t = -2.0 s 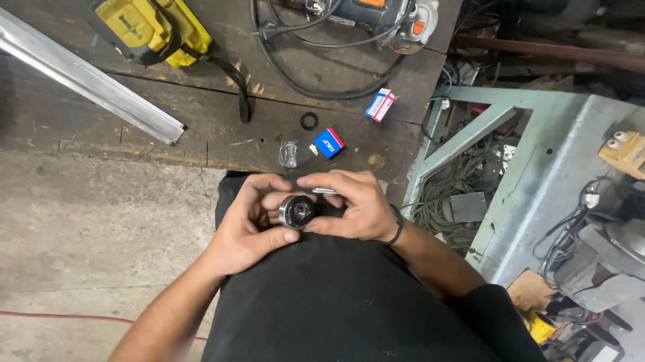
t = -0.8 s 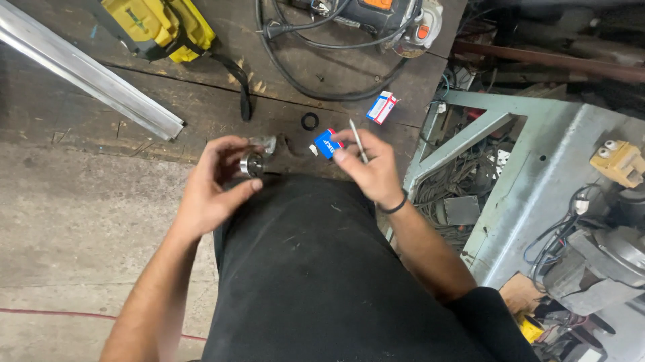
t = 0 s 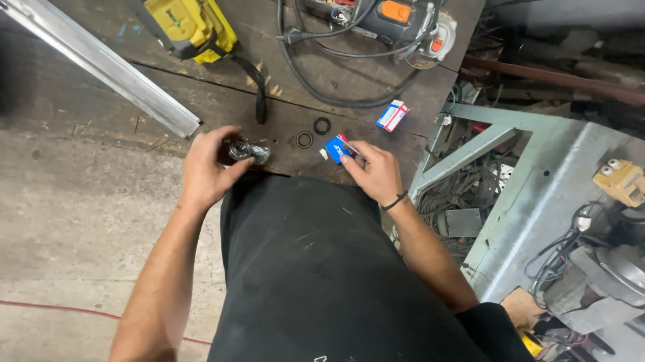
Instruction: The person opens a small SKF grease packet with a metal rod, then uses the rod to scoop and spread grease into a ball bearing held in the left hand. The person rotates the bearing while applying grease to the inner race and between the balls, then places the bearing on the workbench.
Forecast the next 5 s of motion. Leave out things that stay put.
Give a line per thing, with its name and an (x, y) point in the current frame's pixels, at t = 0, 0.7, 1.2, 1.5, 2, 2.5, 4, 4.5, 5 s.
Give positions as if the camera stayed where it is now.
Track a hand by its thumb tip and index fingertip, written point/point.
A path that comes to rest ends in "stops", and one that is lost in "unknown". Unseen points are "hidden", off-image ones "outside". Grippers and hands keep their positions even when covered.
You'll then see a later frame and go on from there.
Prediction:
steel ball bearing: (240, 150) (305, 159) (347, 155) (346, 155) (349, 152) (396, 140) (379, 134) stops
thin metal rod: (353, 149) (369, 143) (385, 160) (394, 161) (408, 129) (425, 156) (372, 158) (386, 169) (387, 180)
blue and red SKF box: (339, 149) (340, 149) (340, 149) (340, 149) (340, 149) hidden (342, 164) (352, 168) (354, 175)
white, blue and red small box: (392, 115) (392, 115) (392, 115) (392, 115) (382, 123) (373, 121) stops
left hand: (254, 160)/(236, 127) (303, 169)/(310, 142) (345, 167)/(359, 147) (345, 168)/(359, 147) (349, 161)/(361, 139) (392, 150)/(410, 134) (347, 177)/(353, 150) (350, 183)/(351, 165) (351, 186)/(349, 171)
right hand: (345, 159)/(346, 147) (358, 161)/(364, 140) (376, 171)/(380, 158) (383, 165)/(392, 150) (391, 135)/(395, 136) (413, 157)/(413, 157) (355, 169)/(356, 160) (365, 176)/(366, 163) (366, 181)/(370, 169)

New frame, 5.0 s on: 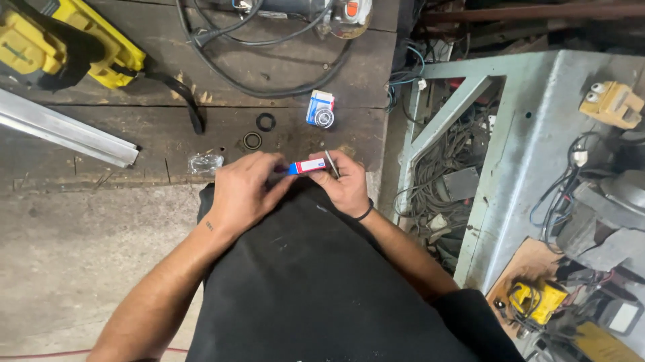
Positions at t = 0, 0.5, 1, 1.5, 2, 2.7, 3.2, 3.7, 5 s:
thin metal rod: (333, 164) (327, 172) (317, 170) (325, 171) (333, 167) (348, 158) (329, 205) (316, 198) (327, 192)
blue and red SKF box: (307, 166) (305, 175) (299, 179) (303, 184) (276, 187) (259, 217) (259, 221) (259, 220) (258, 228)
left hand: (291, 179)/(284, 164) (283, 181)/(281, 168) (282, 196)/(277, 188) (280, 206)/(282, 188) (261, 196)/(266, 193) (282, 251)/(261, 208) (268, 239)/(280, 205) (262, 234)/(281, 188) (260, 248)/(273, 184)
right hand: (309, 170)/(313, 156) (307, 181)/(311, 166) (301, 183)/(299, 171) (304, 185)/(304, 168) (280, 203)/(281, 182) (345, 174)/(354, 167) (309, 217)/(305, 210) (294, 204)/(280, 213) (303, 192)/(296, 204)

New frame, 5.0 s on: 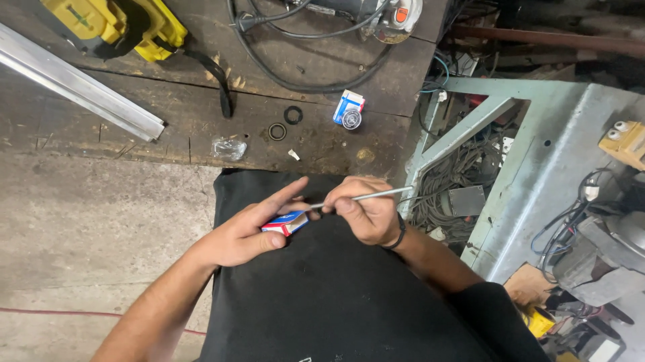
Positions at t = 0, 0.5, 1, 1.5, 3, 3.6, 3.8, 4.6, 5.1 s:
thin metal rod: (361, 198) (357, 209) (353, 214) (360, 216) (359, 201) (357, 174) (353, 175) (342, 192) (384, 147)
blue and red SKF box: (285, 223) (287, 219) (288, 219) (289, 206) (286, 210) (293, 208) (294, 211) (306, 211) (286, 180)
left hand: (286, 244)/(304, 181) (290, 242)/(303, 177) (296, 244)/(306, 179) (305, 231)/(306, 173) (294, 235)/(302, 173) (285, 217)/(304, 187) (285, 219)/(304, 196) (291, 220)/(309, 195) (292, 199)/(284, 158)
right hand: (338, 195)/(326, 205) (331, 213)/(315, 216) (326, 224)/(311, 226) (342, 227)/(321, 222) (337, 198)/(328, 198) (345, 175)/(330, 190) (341, 176)/(327, 188) (339, 190)/(326, 205) (373, 151)/(358, 178)

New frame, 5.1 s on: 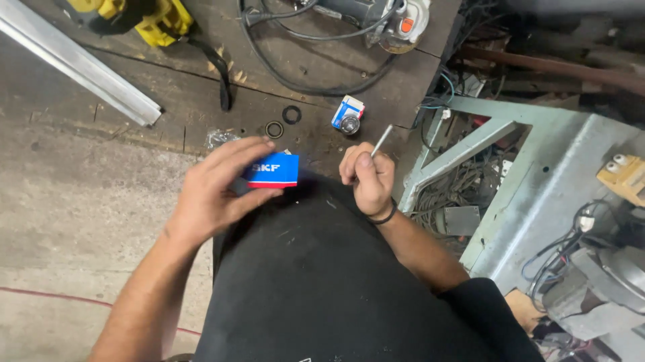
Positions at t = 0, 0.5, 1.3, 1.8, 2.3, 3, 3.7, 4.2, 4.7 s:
thin metal rod: (376, 149) (359, 151) (337, 147) (326, 136) (303, 140) hidden hidden (290, 149) (290, 149)
blue and red SKF box: (272, 171) (262, 166) hidden hidden (292, 141) (287, 159) (334, 154) (310, 142) (310, 142)
grey and orange corded angle grinder: (360, 12) (360, 12) (360, 12) (360, 12) (360, 12) (360, 12) (360, 12) (360, 12) outside
left hand: (277, 192)/(271, 149) (275, 185)/(255, 143) (248, 115)/(262, 89) (283, 153)/(282, 111) (297, 173)/(271, 94) (250, 127)/(255, 116) (273, 129)/(272, 114) (305, 76)/(304, 71) (274, 88)/(276, 82)
right hand: (364, 151)/(347, 178) (347, 153)/(336, 174) (321, 143)/(319, 146) (313, 140)/(310, 134) (284, 155)/(290, 114) (262, 181)/(287, 138) (325, 165)/(337, 141) (329, 142)/(334, 130) (244, 4)/outside

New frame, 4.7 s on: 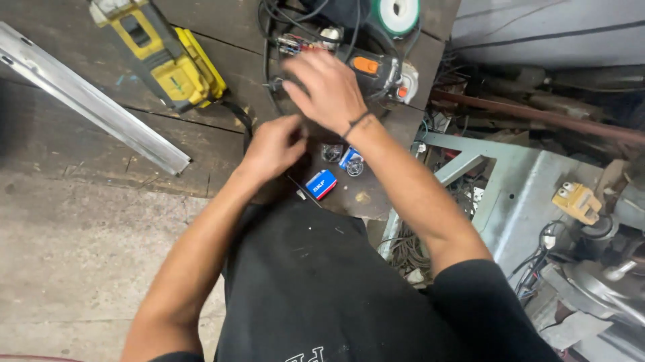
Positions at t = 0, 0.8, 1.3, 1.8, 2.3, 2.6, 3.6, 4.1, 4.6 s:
grey and orange corded angle grinder: (353, 68) (390, 115) (400, 110) (393, 112) stops
left hand: (300, 142)/(301, 138) (341, 164)/(338, 153) (345, 128)/(351, 119) (334, 123)/(339, 118) (331, 124)/(339, 123) (340, 130)/(347, 126) (330, 128)/(350, 115) (337, 132)/(338, 127) (336, 131)/(337, 124)
right hand: (286, 83)/(287, 67) (357, 131)/(351, 109) (348, 120)/(352, 99) (346, 125)/(346, 104) (347, 127)/(345, 106) (347, 127)/(347, 106) (346, 128)/(343, 107) stops

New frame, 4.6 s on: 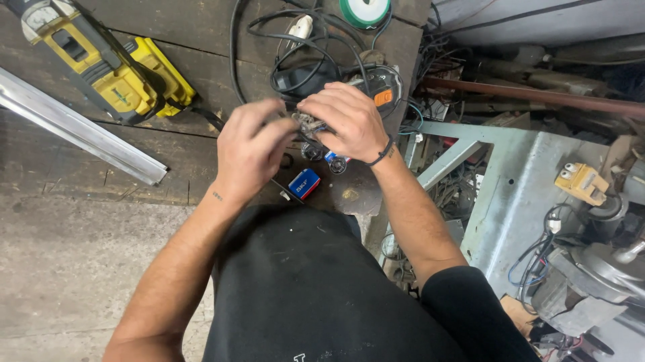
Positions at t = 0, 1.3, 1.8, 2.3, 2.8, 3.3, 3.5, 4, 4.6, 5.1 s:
ball bearing in clear plastic wrap: (312, 151) (312, 151) (312, 151) (312, 151) (312, 151) (315, 157) (308, 158) (311, 158) (266, 184) (258, 187)
grey and orange corded angle grinder: (349, 106) outside hidden hidden hidden hidden hidden hidden hidden hidden
left hand: (294, 129)/(293, 122) (273, 135)/(260, 95) (272, 148)/(266, 118) (258, 150)/(253, 140) (284, 193)/(280, 186) (284, 205)/(280, 196) (281, 210)/(277, 198) (274, 196)/(271, 180) (254, 175)/(275, 165) (235, 178)/(267, 166)
right hand: (311, 126)/(300, 105) outside unknown

